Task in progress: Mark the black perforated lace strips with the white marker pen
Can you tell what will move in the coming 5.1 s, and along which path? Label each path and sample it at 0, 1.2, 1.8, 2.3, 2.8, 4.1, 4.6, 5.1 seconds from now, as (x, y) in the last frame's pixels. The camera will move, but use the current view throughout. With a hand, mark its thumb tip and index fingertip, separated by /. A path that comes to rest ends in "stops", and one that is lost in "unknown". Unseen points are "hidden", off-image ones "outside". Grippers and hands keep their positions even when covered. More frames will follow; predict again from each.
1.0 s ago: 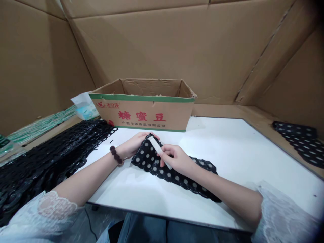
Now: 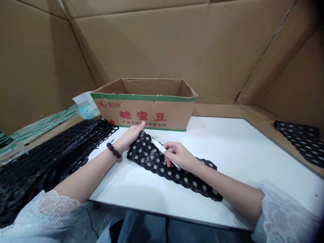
black perforated lace strip: (169, 172) (173, 174) (167, 171) (170, 171) (176, 174) (176, 167) stops
left hand: (147, 122)/(143, 135) (154, 138)/(153, 143) (149, 132)/(149, 133) (147, 138)/(148, 135) (152, 140)/(152, 143) (147, 142)/(147, 139) (148, 141)/(143, 142) (148, 139)/(145, 141)
right hand: (166, 154)/(162, 155) (164, 151)/(159, 154) (164, 158)/(160, 160) (166, 154)/(162, 157) (164, 151)/(161, 155) (154, 150)/(156, 142) (157, 151)/(157, 150) (156, 151)/(157, 148)

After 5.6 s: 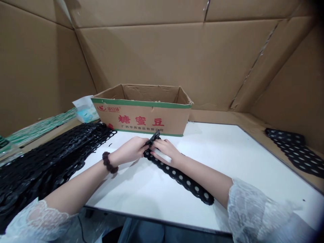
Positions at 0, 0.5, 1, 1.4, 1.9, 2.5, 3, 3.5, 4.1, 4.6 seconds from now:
black perforated lace strip: (175, 173) (174, 174) (174, 174) (175, 175) (175, 174) (176, 178) (175, 177) (178, 180) (173, 178) (171, 176)
white marker pen: (161, 155) (160, 160) (162, 160) (161, 158) (159, 157) (164, 164) (164, 164) (164, 164) (164, 163) (164, 160)
left hand: (151, 146)/(149, 151) (145, 142)/(141, 144) (145, 142)/(140, 145) (146, 141)/(144, 144) (146, 140)/(144, 144) (146, 141)/(141, 145) (150, 146)/(147, 146) (155, 150)/(153, 153) (149, 146)/(145, 150) (148, 145)/(145, 147)
right hand: (153, 152)/(153, 151) (154, 158)/(153, 156) (151, 160)/(153, 156) (151, 159)/(153, 156) (150, 158)/(151, 154) (158, 164)/(154, 161) (159, 164)/(155, 161) (156, 162)/(156, 159) (159, 162)/(158, 160) (159, 159)/(159, 157)

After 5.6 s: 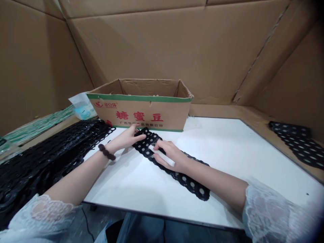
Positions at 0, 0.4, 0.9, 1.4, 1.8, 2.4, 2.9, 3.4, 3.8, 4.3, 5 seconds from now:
black perforated lace strip: (171, 171) (168, 166) (167, 166) (169, 169) (166, 164) (166, 164) (168, 165) (168, 165) (172, 170) (167, 164) (166, 172)
white marker pen: (162, 156) (166, 149) (166, 149) (162, 149) (167, 144) (168, 144) (167, 143) (168, 144) (168, 146) (169, 146) (165, 157)
left hand: (145, 135)/(142, 126) (146, 139)/(146, 136) (147, 138)/(144, 140) (147, 139)/(147, 139) (145, 137)/(144, 136) (149, 134)/(148, 136) (149, 133)/(147, 132) (149, 132)/(146, 132) (155, 139)/(153, 142) (147, 129)/(146, 130) (145, 147)/(146, 145)
right hand: (157, 156)/(156, 152) (160, 148)/(161, 147) (160, 148)/(160, 147) (156, 147)/(158, 146) (161, 141)/(163, 142) (161, 140)/(163, 140) (160, 141)/(162, 140) (161, 141)/(162, 140) (158, 141)/(160, 140) (160, 144)/(163, 146) (155, 153)/(159, 156)

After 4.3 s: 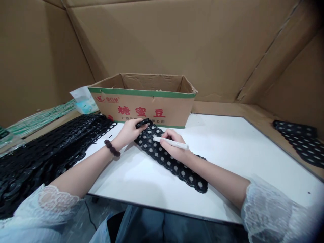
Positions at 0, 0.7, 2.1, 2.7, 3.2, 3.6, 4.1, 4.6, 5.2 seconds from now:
black perforated lace strip: (169, 161) (167, 168) (169, 166) (170, 169) (167, 163) (167, 162) (170, 166) (168, 166) (167, 163)
white marker pen: (171, 142) (166, 153) (166, 150) (162, 151) (168, 146) (169, 143) (167, 145) (163, 148) (164, 146)
left hand: (149, 125)/(148, 126) (147, 143)/(148, 141) (150, 138)/(146, 141) (153, 140)/(150, 142) (150, 138)/(147, 138) (148, 136)/(146, 136) (153, 136)/(151, 139) (149, 136)/(150, 136) (145, 133)/(153, 124)
right hand: (162, 140)/(165, 142) (156, 149)/(160, 153) (154, 150)/(157, 148) (152, 151)/(157, 150) (158, 143)/(161, 144) (158, 141)/(162, 143) (156, 145)/(160, 145) (154, 151)/(158, 147) (159, 148)/(160, 146)

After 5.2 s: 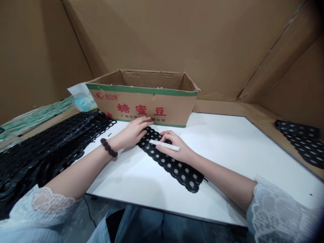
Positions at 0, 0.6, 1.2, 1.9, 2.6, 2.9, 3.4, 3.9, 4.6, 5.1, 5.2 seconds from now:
white marker pen: (165, 144) (178, 135) (169, 143) (168, 146) (167, 149) (170, 143) (170, 142) (171, 142) (170, 143) (173, 141) (173, 142)
left hand: (146, 131)/(154, 121) (143, 135)/(150, 130) (144, 132)/(147, 133) (146, 137)/(145, 139) (150, 138)/(148, 142) (145, 134)/(145, 137) (149, 133)/(143, 139) (149, 133)/(146, 138) (153, 135)/(148, 140) (148, 129)/(144, 135) (147, 129)/(143, 135)
right hand: (159, 146)/(161, 144) (168, 135)/(171, 139) (163, 144)/(168, 146) (161, 146)/(164, 150) (160, 146)/(161, 148) (162, 142)/(165, 150) (163, 140)/(164, 149) (163, 141)/(167, 147) (163, 139)/(167, 147) (165, 139)/(167, 149) (166, 139)/(168, 150)

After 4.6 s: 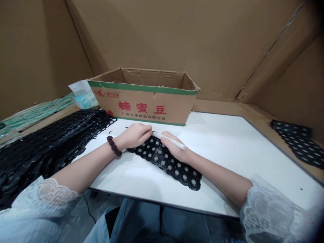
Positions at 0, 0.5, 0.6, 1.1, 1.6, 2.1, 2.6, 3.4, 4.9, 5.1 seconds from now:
black perforated lace strip: (164, 159) (163, 157) (162, 157) (160, 157) (161, 158) (161, 158) (164, 162) (162, 149) stops
white marker pen: (170, 140) (172, 139) (173, 140) (173, 141) (170, 142) (171, 141) (170, 140) (178, 139) stops
left hand: (153, 133)/(148, 138) (148, 127)/(144, 133) (148, 127)/(143, 133) (142, 126)/(142, 131) (151, 135)/(145, 139) (152, 136)/(149, 140) (157, 141)/(152, 145) (157, 136)/(152, 140) (157, 135)/(153, 138) (156, 134)/(153, 137)
right hand: (162, 136)/(166, 145) (165, 137)/(166, 146) (166, 137)/(167, 148) (166, 140)/(168, 151) (163, 141)/(164, 151) (164, 141)/(162, 152) (162, 140)/(164, 149) (171, 139)/(169, 149) stops

